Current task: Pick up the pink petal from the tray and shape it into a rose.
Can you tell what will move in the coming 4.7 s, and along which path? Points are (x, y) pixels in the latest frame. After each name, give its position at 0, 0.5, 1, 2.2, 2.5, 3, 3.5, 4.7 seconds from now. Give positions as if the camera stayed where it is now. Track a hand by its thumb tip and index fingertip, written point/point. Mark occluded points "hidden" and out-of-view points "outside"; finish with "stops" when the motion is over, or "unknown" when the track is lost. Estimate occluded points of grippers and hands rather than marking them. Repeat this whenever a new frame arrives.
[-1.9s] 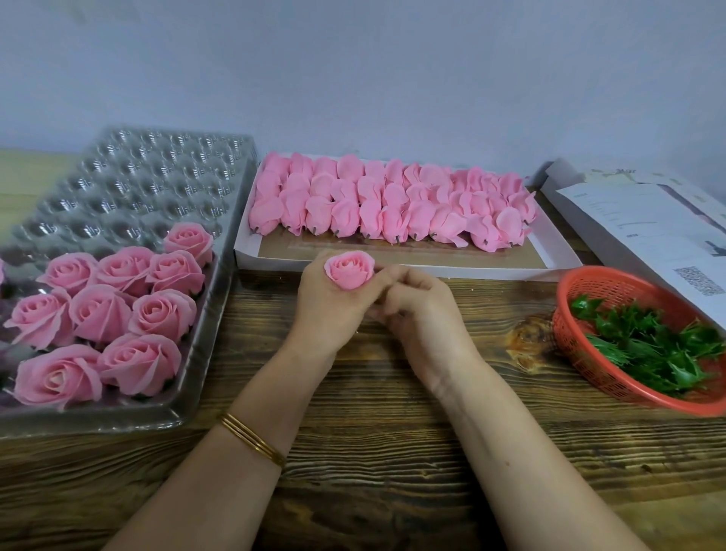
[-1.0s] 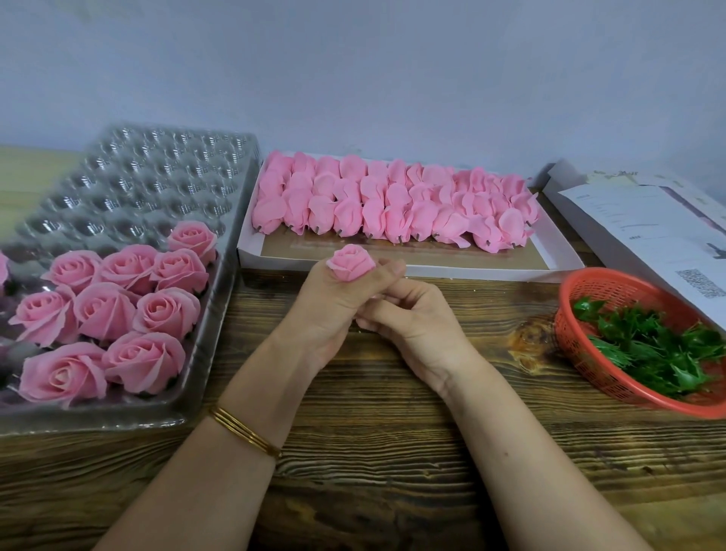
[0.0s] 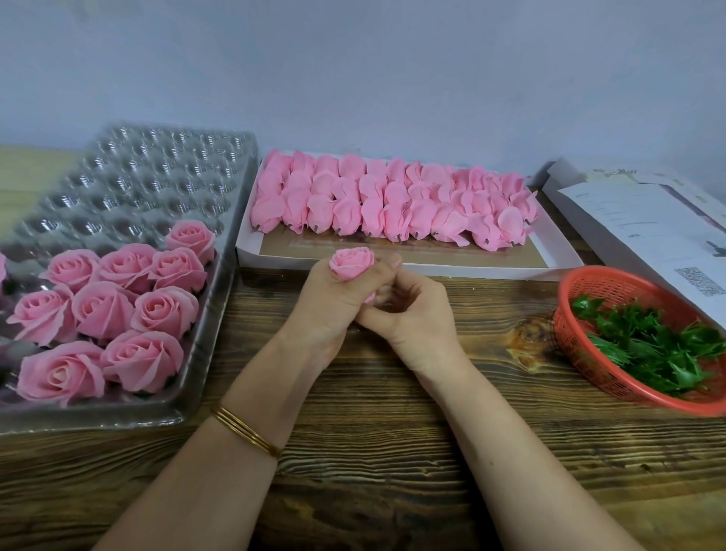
pink rose bud: (352, 265) (348, 263) (353, 264) (364, 284) (365, 276) (352, 264) (354, 260) (348, 263)
left hand: (398, 263)/(398, 267) (398, 263)/(400, 266) (398, 266)/(402, 274) (388, 284)/(386, 297) (393, 274)/(388, 285) (391, 252)/(385, 269) (396, 256)/(391, 279) (391, 254)/(392, 268)
right hand: (349, 308)/(355, 288) (351, 306)/(353, 284) (355, 301)/(355, 299) (361, 272)/(363, 277) (379, 255)/(358, 279) (343, 306)/(357, 276) (353, 300)/(350, 302) (344, 314)/(350, 284)

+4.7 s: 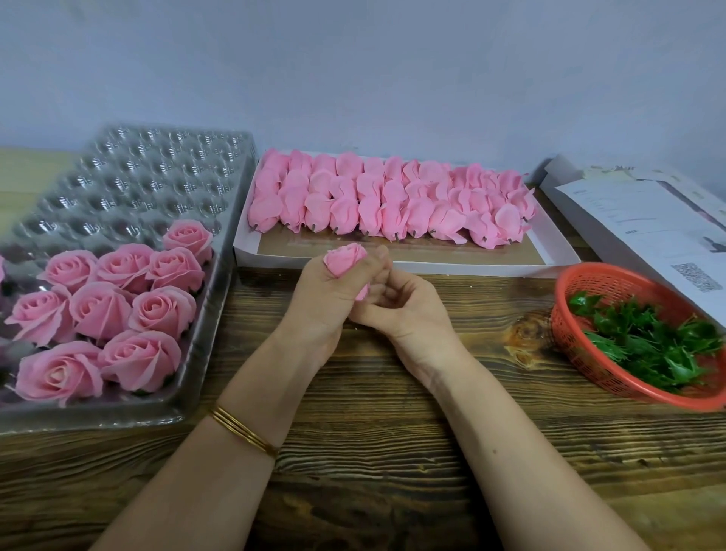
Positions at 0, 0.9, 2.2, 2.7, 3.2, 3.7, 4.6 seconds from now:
pink rose bud: (345, 261) (349, 265) (361, 282) (361, 283) (358, 282) (336, 262) (341, 269)
left hand: (387, 252)/(389, 266) (388, 265)/(385, 280) (389, 281)/(392, 285) (395, 278)/(399, 287) (393, 272)/(397, 285) (377, 248)/(370, 265) (386, 258)/(374, 280)
right hand: (342, 312)/(347, 283) (382, 287)/(363, 282) (363, 273)/(358, 273) (359, 278)/(359, 277) (367, 266)/(356, 273) (341, 313)/(354, 272) (340, 312)/(337, 294)

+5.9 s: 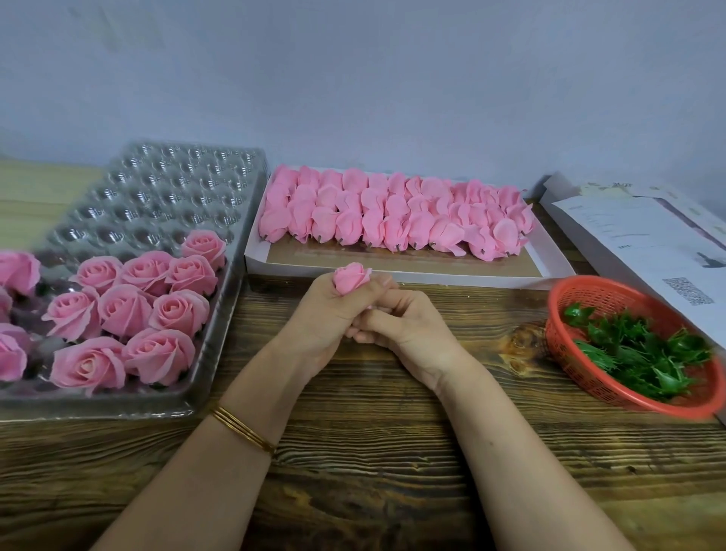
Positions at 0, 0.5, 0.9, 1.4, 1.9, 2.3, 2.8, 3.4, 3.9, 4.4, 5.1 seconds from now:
pink rose bud: (351, 278) (362, 292) (362, 298) (362, 298) (353, 284) (349, 279) stops
left hand: (389, 276)/(393, 286) (394, 291)/(393, 290) (394, 298)/(394, 310) (393, 294)/(392, 303) (388, 273)/(385, 278) (379, 275)/(376, 281) (386, 276)/(387, 282) (383, 278)/(375, 286) (391, 276)/(387, 280) (397, 282)/(391, 282) (390, 279)/(390, 283)
right hand: (352, 323)/(345, 316) (375, 276)/(367, 278) (363, 289)/(361, 287) (363, 289)/(363, 290) (356, 328)/(360, 287) (336, 319)/(362, 279) (346, 321)/(360, 285) (343, 319)/(347, 283) (338, 322)/(338, 282) (352, 311)/(344, 306) (344, 317)/(342, 299)

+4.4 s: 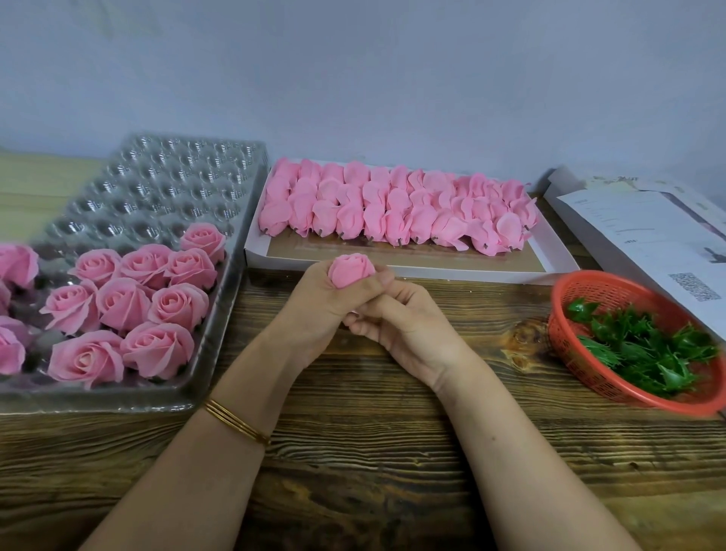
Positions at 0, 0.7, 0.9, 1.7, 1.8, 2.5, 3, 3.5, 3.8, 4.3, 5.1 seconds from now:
pink rose bud: (351, 270) (348, 270) (352, 269) (342, 269) (341, 269) (345, 272) (343, 272) (339, 272) (353, 284) (356, 287) (358, 290)
left hand: (399, 276)/(392, 277) (391, 273)/(391, 277) (388, 282)/(391, 287) (386, 265)/(392, 268) (390, 264)/(394, 270) (395, 267)/(396, 275) (394, 261)/(393, 274) (382, 264)/(377, 274) (384, 290)/(379, 297) (379, 296)/(371, 304) (388, 290)/(372, 307)
right hand: (352, 305)/(345, 301) (345, 311)/(342, 293) (347, 303)/(345, 303) (342, 314)/(347, 290) (341, 319)/(346, 295) (338, 321)/(339, 287) (344, 324)/(339, 297) (376, 295)/(350, 282) (358, 274)/(347, 289) (358, 280)/(346, 294) (352, 287)/(346, 297)

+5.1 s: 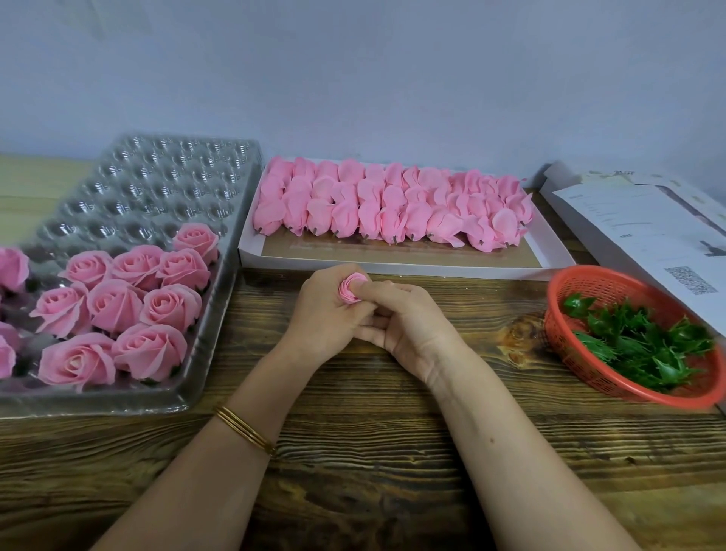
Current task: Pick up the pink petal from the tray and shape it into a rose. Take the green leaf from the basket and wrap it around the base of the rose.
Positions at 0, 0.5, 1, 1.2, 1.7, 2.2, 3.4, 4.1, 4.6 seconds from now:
pink rose bud: (353, 289) (331, 270) (329, 268) (321, 265) stops
green leaf calyx: (577, 304) (577, 304) (577, 304) (577, 304) hidden hidden (589, 279) (441, 251) (395, 274)
left hand: (383, 287)/(367, 305) (372, 256)/(361, 284) (366, 252)/(353, 277) (357, 245)/(351, 270) (362, 247)/(357, 269) stops
right hand: (346, 285)/(340, 295) (355, 290)/(341, 289) (341, 325)/(341, 303) (373, 291)/(371, 280) (546, 252)/(537, 251) (572, 311)/(559, 305) (569, 276)/(590, 286) (435, 251)/(436, 217) (380, 289)/(384, 262)

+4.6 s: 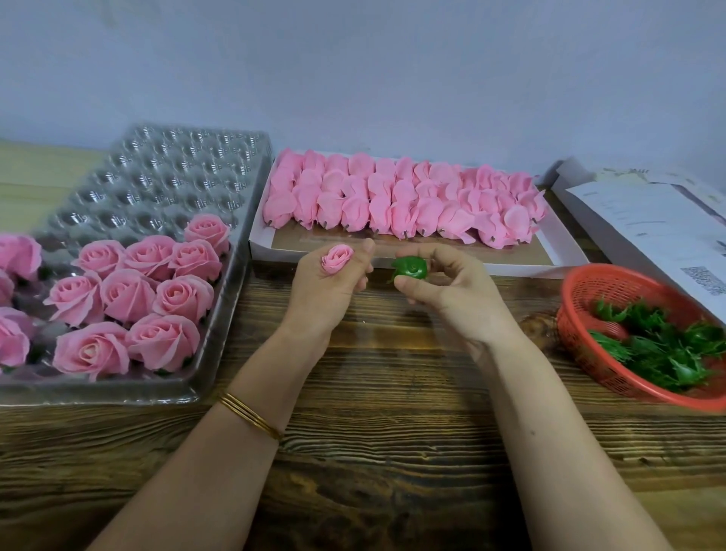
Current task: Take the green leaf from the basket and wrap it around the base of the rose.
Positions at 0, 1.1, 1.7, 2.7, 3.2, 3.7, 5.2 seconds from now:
green leaf calyx: (410, 268) (389, 277) (369, 291) (360, 292) stops
left hand: (374, 239)/(375, 265) (355, 231)/(363, 260) (343, 223)/(351, 258) (364, 227)/(372, 268) stops
right hand: (393, 283)/(397, 256) (383, 281)/(374, 271) (372, 306)/(364, 290) (361, 308)/(357, 282) (355, 311)/(357, 282) (354, 311)/(357, 288) (364, 301)/(360, 282)

